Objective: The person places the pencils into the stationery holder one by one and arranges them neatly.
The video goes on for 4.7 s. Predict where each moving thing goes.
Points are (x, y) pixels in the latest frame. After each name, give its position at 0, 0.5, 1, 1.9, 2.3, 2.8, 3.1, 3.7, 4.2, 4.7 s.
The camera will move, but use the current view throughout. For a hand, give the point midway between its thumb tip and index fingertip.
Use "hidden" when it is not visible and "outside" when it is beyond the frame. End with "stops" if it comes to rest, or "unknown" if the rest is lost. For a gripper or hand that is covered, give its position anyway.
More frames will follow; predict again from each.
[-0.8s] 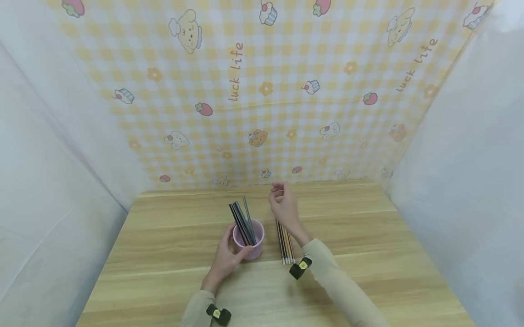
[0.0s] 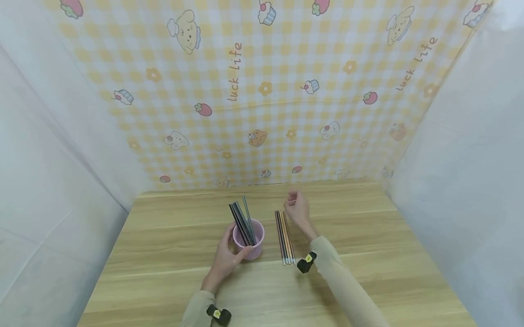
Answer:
dark red pencil: (290, 237) (290, 237) (293, 237) (297, 234) (294, 228) (289, 223) (284, 218) (271, 205) (259, 208) (255, 217)
right hand: (285, 200) (284, 215) (286, 220) (289, 216) (288, 207) (285, 200) (282, 196) (271, 186) (256, 192) (251, 202)

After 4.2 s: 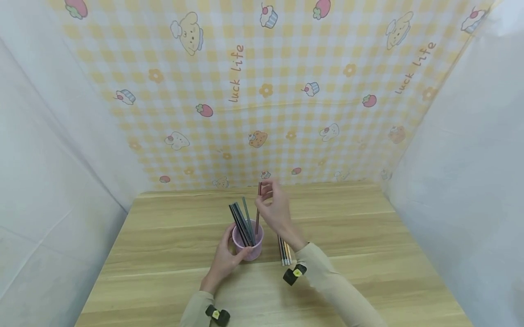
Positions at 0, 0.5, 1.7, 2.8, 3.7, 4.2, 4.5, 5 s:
dark red pencil: (259, 208) (255, 218) (250, 222) stops
yellow pencil: (289, 249) (289, 249) (289, 249) (289, 249) (294, 237) (292, 235) (290, 231) (284, 222)
right hand: (256, 192) (251, 203) (271, 198) (281, 216) (283, 220) (283, 216) (280, 211) (276, 203)

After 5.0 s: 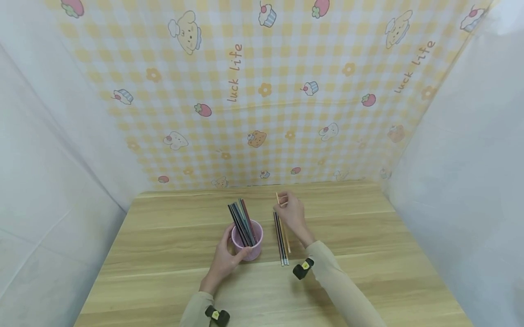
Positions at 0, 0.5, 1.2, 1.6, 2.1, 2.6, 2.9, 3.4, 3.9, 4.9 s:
yellow pencil: (283, 223) (274, 214) (250, 213) (242, 224) (239, 229) stops
right hand: (275, 202) (267, 193) (247, 189) (235, 205) (231, 217) (252, 199) (266, 190) (276, 197) (279, 211) (281, 221)

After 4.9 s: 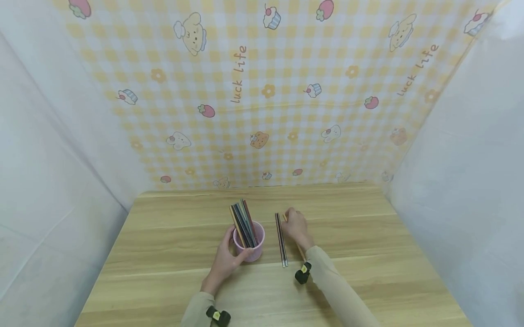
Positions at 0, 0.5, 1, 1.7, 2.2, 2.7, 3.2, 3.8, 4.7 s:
yellow pencil: (295, 239) (294, 231) (287, 220) (270, 195) (254, 214) (246, 223) (243, 228) stops
right hand: (283, 222) (282, 210) (279, 197) (267, 178) (248, 190) (238, 205) (236, 213) (256, 201) (274, 206)

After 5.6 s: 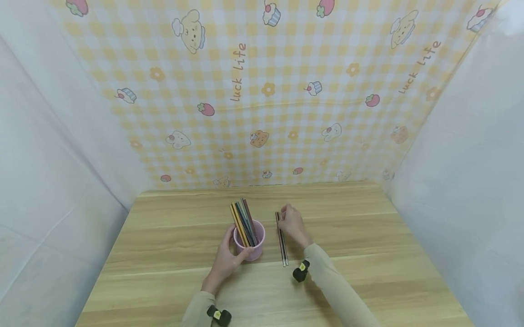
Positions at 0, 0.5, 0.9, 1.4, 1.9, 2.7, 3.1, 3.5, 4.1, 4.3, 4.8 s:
black striped pencil: (282, 239) (292, 238) (293, 237) (288, 227) (279, 218) (255, 207) (250, 217) (247, 221) stops
right hand: (279, 219) (280, 222) (280, 219) (276, 206) (271, 194) (252, 188) (244, 198) (241, 208) (251, 205) (260, 202) (271, 206)

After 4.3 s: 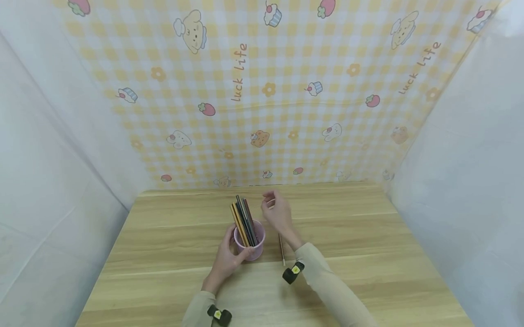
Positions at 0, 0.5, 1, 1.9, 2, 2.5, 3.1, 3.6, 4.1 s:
red striped pencil: (282, 246) (282, 246) (282, 246) (284, 234) (283, 230) (277, 216) (264, 199) (246, 214) (245, 220)
right hand: (260, 201) (271, 206) (276, 221) (274, 215) (273, 211) (270, 195) (258, 181) (243, 196) (241, 211)

